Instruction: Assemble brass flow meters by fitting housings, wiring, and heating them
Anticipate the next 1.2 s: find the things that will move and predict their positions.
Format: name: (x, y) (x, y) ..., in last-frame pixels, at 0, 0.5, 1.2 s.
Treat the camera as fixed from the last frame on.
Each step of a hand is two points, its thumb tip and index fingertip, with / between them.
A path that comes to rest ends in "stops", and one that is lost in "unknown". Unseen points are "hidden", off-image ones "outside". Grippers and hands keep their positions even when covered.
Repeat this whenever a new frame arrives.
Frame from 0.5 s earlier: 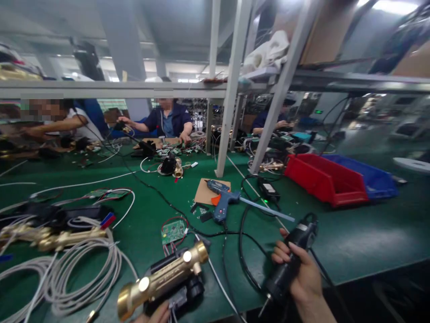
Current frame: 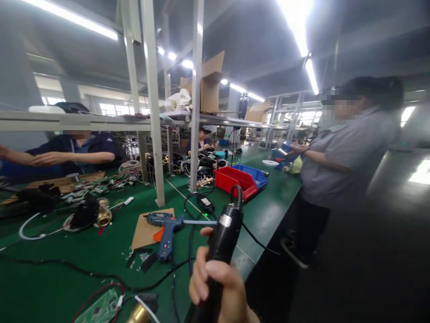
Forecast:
black electric screwdriver: (220, 260) outside outside
right hand: (209, 265)/(203, 237) outside unknown

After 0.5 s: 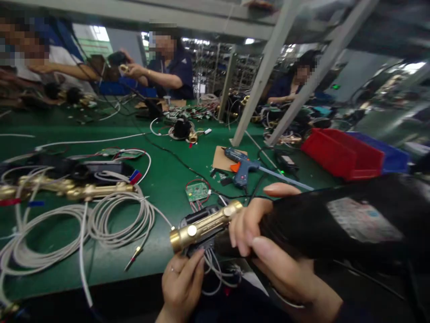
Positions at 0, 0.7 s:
black electric screwdriver: (329, 224) (237, 222)
right hand: (251, 236)/(264, 194) (209, 235)/(219, 198)

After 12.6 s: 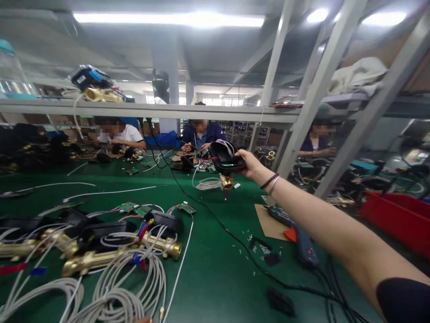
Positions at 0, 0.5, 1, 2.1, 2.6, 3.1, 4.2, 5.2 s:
brass flow meter with black housing and cables: (226, 163) (257, 258) (256, 319) outside outside outside outside outside
right hand: (232, 152)/(231, 158) (256, 194)/(261, 210) (267, 283)/(266, 294) (250, 250)/(245, 231) (265, 288)/(250, 266) (272, 295)/(261, 258) outside/(258, 282) outside

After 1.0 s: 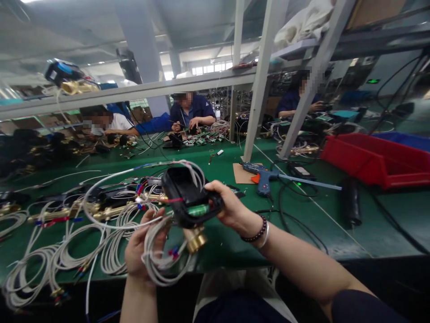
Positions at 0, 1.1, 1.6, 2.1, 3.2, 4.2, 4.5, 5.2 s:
brass flow meter with black housing and cables: (190, 205) (169, 235) (201, 242) (213, 248) (200, 232) (204, 245) stops
left hand: (149, 223)/(154, 215) (155, 228)/(154, 218) (196, 225)/(205, 209) (166, 231)/(166, 218) (213, 242)/(209, 237) (217, 264)/(220, 256) (219, 264)/(221, 257) (220, 266)/(222, 258)
right hand: (202, 192)/(205, 199) (222, 194)/(221, 183) (215, 204)/(212, 197) (220, 207)/(220, 192) (198, 197)/(195, 191) (196, 214)/(193, 210) (196, 217)/(192, 213) (201, 216)/(195, 212)

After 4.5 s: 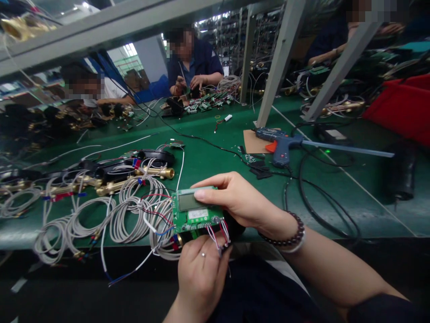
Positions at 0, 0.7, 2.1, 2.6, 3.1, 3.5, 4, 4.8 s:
brass flow meter with black housing and cables: (205, 228) (208, 229) (323, 272) (362, 209) (271, 237) (229, 220) (229, 211) (230, 213)
left hand: (224, 244)/(226, 238) (225, 245)/(227, 239) (238, 260)/(243, 209) (213, 229)/(222, 228) (197, 186)/(206, 184) (200, 183)/(212, 183) (193, 211)/(206, 191) (223, 242)/(216, 209)
right hand: (192, 201)/(190, 193) (198, 200)/(192, 192) (351, 284)/(298, 235) unknown

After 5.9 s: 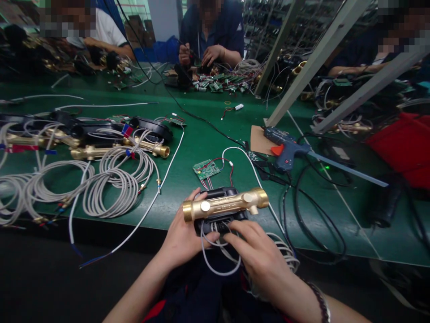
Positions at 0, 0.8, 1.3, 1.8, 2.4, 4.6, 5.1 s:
brass flow meter with black housing and cables: (224, 208) (224, 209) (213, 208) (212, 208) (220, 208) hidden hidden
small black plastic clip: hidden hidden (273, 173) (275, 173) (239, 235) hidden hidden
left hand: (215, 232)/(205, 196) (217, 230)/(205, 196) (213, 221)/(200, 191) (211, 220)/(198, 190) (220, 227)/(200, 192) unknown
right hand: (238, 243)/(223, 241) (228, 248)/(216, 243) (286, 186)/(278, 182) (280, 176)/(277, 181) (253, 236)/(244, 225) (250, 152)/(249, 153) (249, 147)/(252, 150)

